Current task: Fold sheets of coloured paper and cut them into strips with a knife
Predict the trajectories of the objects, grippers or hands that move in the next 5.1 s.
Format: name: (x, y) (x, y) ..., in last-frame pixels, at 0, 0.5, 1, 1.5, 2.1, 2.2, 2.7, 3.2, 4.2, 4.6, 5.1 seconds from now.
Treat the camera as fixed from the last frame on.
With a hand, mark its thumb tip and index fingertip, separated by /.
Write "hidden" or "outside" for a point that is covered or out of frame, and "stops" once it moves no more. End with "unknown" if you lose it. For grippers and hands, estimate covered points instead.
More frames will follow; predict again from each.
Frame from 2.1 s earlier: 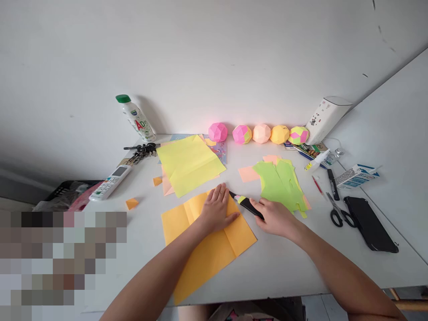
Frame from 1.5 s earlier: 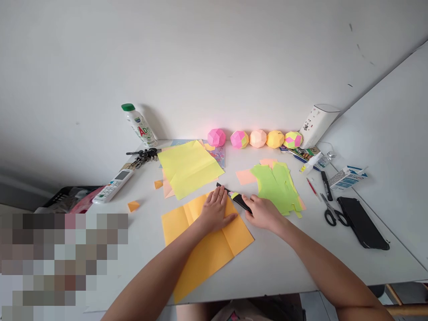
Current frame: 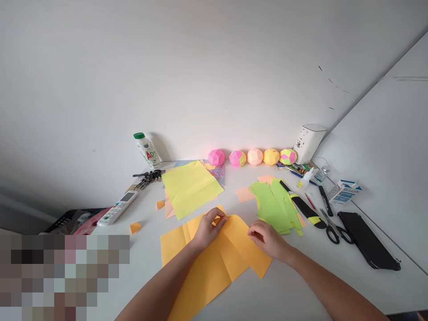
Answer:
black and yellow utility knife: (305, 208) (305, 208) (305, 208) (305, 208) (305, 208) (305, 208) (305, 208) (298, 203) (297, 283) (289, 288) (277, 287)
orange paper sheet: (204, 267) (206, 261) (221, 258) (218, 257) (220, 265) (220, 264) (224, 260) (223, 256) (218, 254) (215, 254) (213, 252)
orange paper strip: (247, 244) (277, 203) (275, 198) stops
left hand: (225, 217)/(224, 220) (215, 238)/(217, 215) (232, 232)/(227, 206) (213, 208)/(215, 198) (231, 231)/(232, 218) (231, 231)/(231, 216) (233, 232)/(232, 215) (231, 229)/(230, 214) (229, 231)/(238, 229) (245, 246)/(239, 233) (249, 254)/(247, 228)
right hand: (252, 235)/(249, 239) (287, 202)/(282, 200) (252, 231)/(249, 221) (236, 281)/(232, 255) (239, 256)/(233, 241) (238, 256)/(232, 238) (256, 272)/(250, 260) (306, 217)/(308, 209) (325, 302)/(308, 282) (316, 313)/(298, 290) (306, 320)/(286, 296)

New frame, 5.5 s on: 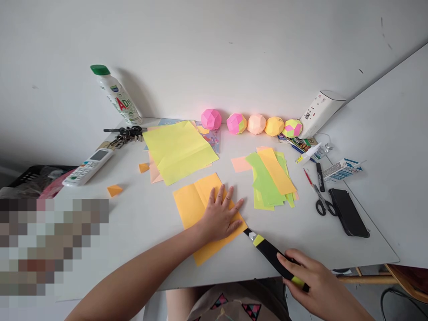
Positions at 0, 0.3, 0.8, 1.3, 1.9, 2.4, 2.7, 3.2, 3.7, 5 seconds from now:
black and yellow utility knife: (273, 256) (277, 255) (273, 245) (269, 236) (267, 234) (259, 225) (260, 225) (251, 212) (261, 230) (243, 203)
orange paper sheet: (206, 218) (206, 218) (207, 218) (207, 217) (208, 217) (208, 218) (210, 220) (211, 221) (218, 238) (217, 238)
right hand: (290, 275)/(274, 255) (296, 276)/(279, 257) (292, 263)/(275, 246) (286, 250)/(270, 235) (285, 247)/(269, 233) (277, 234)/(261, 222) (277, 236)/(262, 223) (268, 221)/(255, 210) (279, 242)/(264, 227) (260, 214)/(250, 202)

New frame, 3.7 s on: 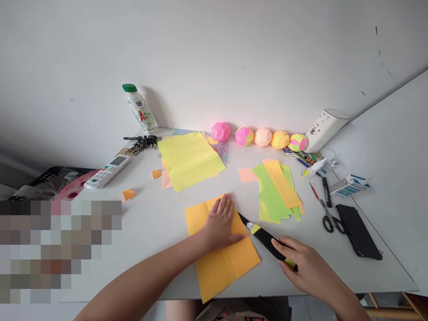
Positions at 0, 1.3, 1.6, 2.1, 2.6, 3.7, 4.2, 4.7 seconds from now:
black and yellow utility knife: (268, 242) (251, 213) (249, 210) (306, 192) (309, 200) stops
orange paper sheet: (222, 250) (222, 249) (221, 247) (221, 242) (215, 253) (242, 241) (227, 236) (224, 233)
orange paper strip: hidden hidden hidden hidden (236, 239) (282, 192) stops
left hand: (245, 236)/(235, 202) (245, 240)/(234, 201) (244, 238)/(235, 201) (227, 207)/(220, 195) (225, 201)/(223, 198) (229, 206)/(229, 203) (224, 196)/(225, 189) (209, 180)/(212, 177)
right hand: (285, 257)/(269, 241) (266, 227)/(255, 214) (262, 222)/(253, 209) (308, 202)/(309, 191) (272, 207)/(266, 203) (289, 196)/(289, 188) (247, 262)/(240, 222) (233, 281)/(225, 241)

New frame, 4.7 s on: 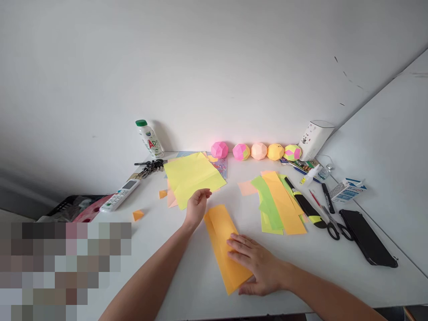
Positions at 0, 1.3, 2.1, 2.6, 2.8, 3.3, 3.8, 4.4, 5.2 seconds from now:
black and yellow utility knife: (306, 205) (306, 205) (316, 218) (295, 289) (291, 286) (285, 285) (279, 289) (282, 288) (274, 267)
orange paper sheet: (226, 247) (232, 249) (231, 242) (230, 242) (229, 242) (228, 239) stops
left hand: (209, 195)/(212, 192) (234, 225)/(228, 206) (236, 226)/(231, 207) (238, 230)/(234, 210) (238, 230)/(233, 210) (237, 230)/(236, 221) (247, 241)/(238, 217) stops
right hand: (238, 297)/(228, 255) (286, 254)/(278, 245) (324, 234)/(317, 217) (328, 309)/(300, 285) (322, 305)/(297, 281) (313, 311)/(290, 285) (305, 320)/(283, 293) (309, 317)/(285, 290) (298, 289)/(277, 268)

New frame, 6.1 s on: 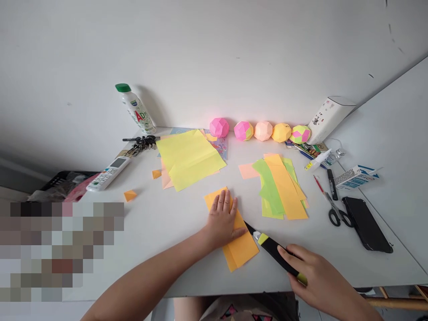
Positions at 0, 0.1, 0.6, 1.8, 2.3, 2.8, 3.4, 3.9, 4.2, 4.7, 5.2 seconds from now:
black and yellow utility knife: (275, 251) (272, 247) (268, 238) (252, 212) (245, 199) (305, 180) (310, 188) stops
orange paper sheet: (233, 234) (233, 234) (233, 233) (234, 234) (234, 235) (234, 229) (241, 227) (243, 214) (245, 213) (242, 225) (238, 226)
orange paper strip: hidden hidden hidden hidden hidden hidden hidden (252, 210) (281, 184) (286, 185) (286, 185)
left hand: (247, 228)/(236, 198) (247, 228)/(237, 199) (247, 228)/(237, 198) (241, 219)/(230, 192) (242, 219)/(230, 192) (224, 201)/(221, 188) (226, 195)/(223, 190) (226, 196)/(223, 198) (226, 196)/(224, 198) (227, 201)/(226, 200) (225, 199)/(221, 199)
right hand: (295, 268)/(276, 249) (293, 264)/(273, 246) (289, 253)/(269, 236) (268, 226)/(256, 212) (258, 212)/(248, 199) (308, 189)/(306, 180) (247, 216)/(252, 215) (257, 209)/(274, 215) (284, 187)/(285, 192) (251, 216)/(249, 215) (258, 205)/(258, 210)

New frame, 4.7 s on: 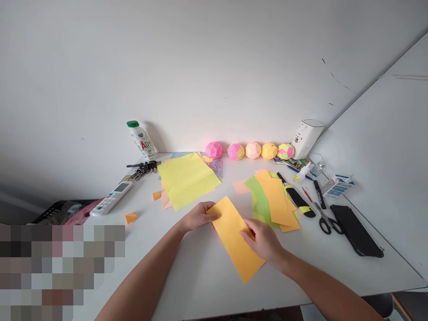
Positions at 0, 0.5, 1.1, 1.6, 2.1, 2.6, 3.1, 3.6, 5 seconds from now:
black and yellow utility knife: (298, 198) (298, 198) (298, 198) (298, 198) (298, 198) (298, 198) (298, 198) (298, 198) (291, 220)
orange paper sheet: (236, 239) (233, 241) (236, 242) (234, 245) (231, 245) (232, 247) (232, 244) (231, 241) (228, 235)
left hand: (221, 216)/(220, 216) (220, 215)/(216, 215) (219, 216)/(226, 206) (220, 218)/(230, 210) (227, 220)/(229, 211) (227, 218)/(228, 211) (224, 217)/(227, 210) (227, 218)/(225, 213) (232, 226)/(228, 210)
right hand: (244, 229)/(243, 229) (251, 218)/(251, 223) (248, 233)/(238, 227) (243, 245)/(234, 239) (239, 244)/(232, 236) (234, 234)/(231, 233) (230, 219)/(227, 219) (244, 252)/(243, 256) (300, 231)/(294, 217)

